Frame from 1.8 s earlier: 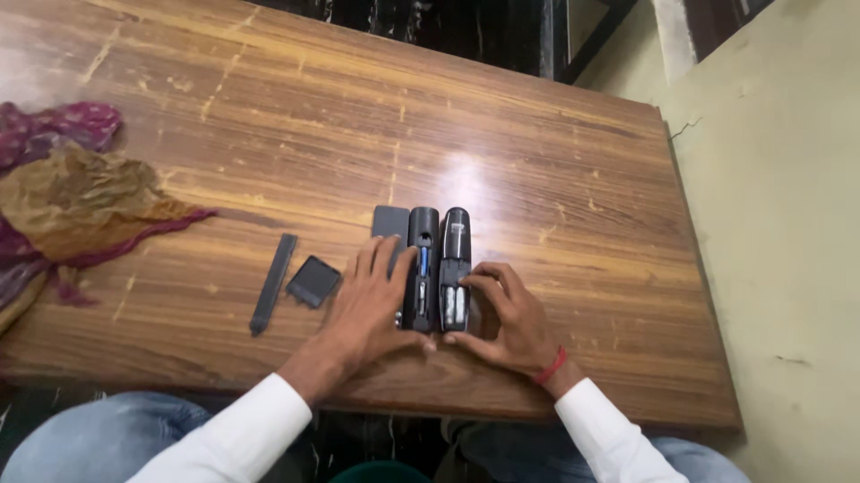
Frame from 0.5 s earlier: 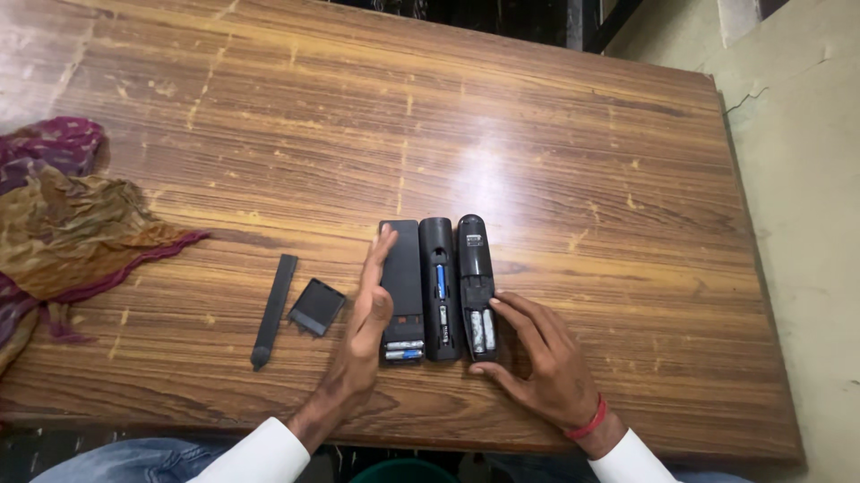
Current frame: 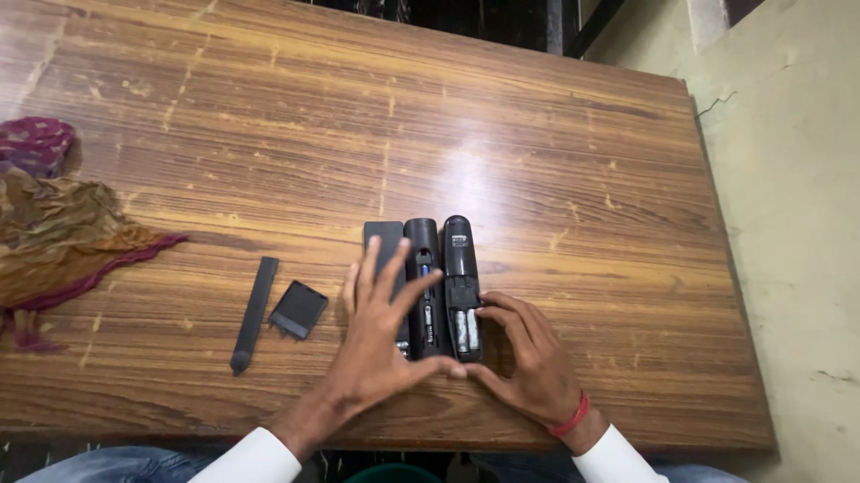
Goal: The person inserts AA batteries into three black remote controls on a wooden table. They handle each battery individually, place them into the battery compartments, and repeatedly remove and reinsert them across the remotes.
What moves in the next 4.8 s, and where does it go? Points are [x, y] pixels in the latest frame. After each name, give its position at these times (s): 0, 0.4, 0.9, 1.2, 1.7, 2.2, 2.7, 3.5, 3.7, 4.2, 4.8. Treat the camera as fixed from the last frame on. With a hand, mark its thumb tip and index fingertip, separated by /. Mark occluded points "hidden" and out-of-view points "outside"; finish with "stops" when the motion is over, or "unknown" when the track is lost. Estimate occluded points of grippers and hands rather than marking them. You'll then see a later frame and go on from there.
silver AA battery: [473, 329] [473, 329] [470, 333] [470, 335] [475, 335] [500, 324] [497, 327] [490, 334] stops
left hand: [464, 375]/[435, 274] [470, 384]/[462, 309] stops
right hand: [462, 369]/[482, 311] [460, 371]/[478, 310] [460, 370]/[472, 307] [462, 369]/[474, 308] [484, 362]/[489, 321] [500, 313]/[507, 305] [482, 333]/[479, 320] [455, 343]/[471, 314] [460, 341]/[470, 314] stops

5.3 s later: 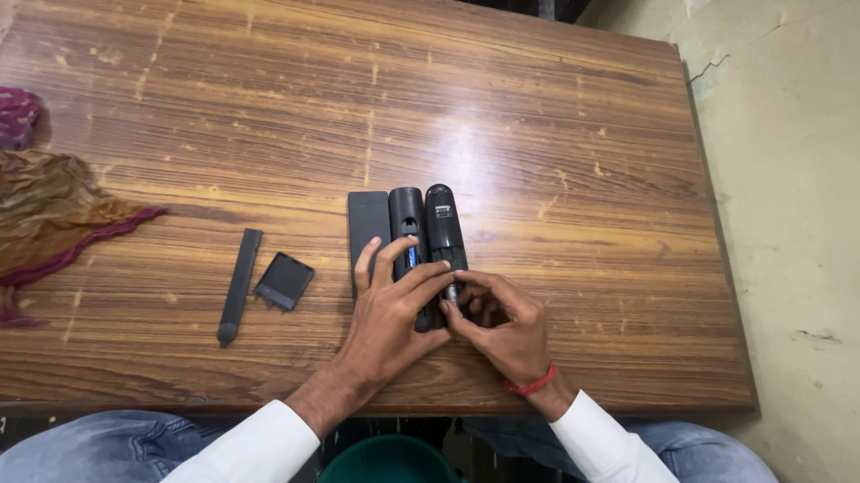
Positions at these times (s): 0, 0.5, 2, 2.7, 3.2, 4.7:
silver AA battery: [453, 293] [493, 280] [490, 293] stops
left hand: [449, 338]/[450, 278] [456, 340]/[449, 277] [443, 348]/[417, 237] [422, 274]/[408, 236] [425, 277]/[412, 231] [427, 288]/[410, 232]
right hand: [450, 308]/[457, 273] [494, 282]/[501, 257] [503, 274]/[495, 262] stops

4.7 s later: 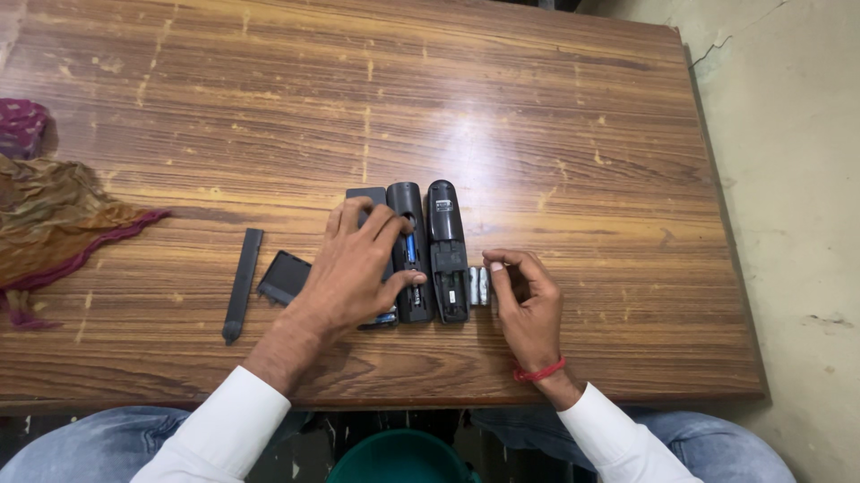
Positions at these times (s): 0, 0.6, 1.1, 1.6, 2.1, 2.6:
blue AA battery: [410, 247] [411, 247] [407, 248] [451, 288] [501, 274] [488, 279]
left hand: [422, 282]/[405, 227] [424, 278]/[406, 229] [421, 263]/[411, 242] [446, 301]/[443, 290] [434, 317]/[420, 265] [426, 330]/[403, 256]
right hand: [494, 266]/[485, 256] [493, 265]/[484, 255] [496, 263]/[487, 253] [460, 306]/[463, 287] [503, 290]/[508, 260] [507, 283]/[510, 258]

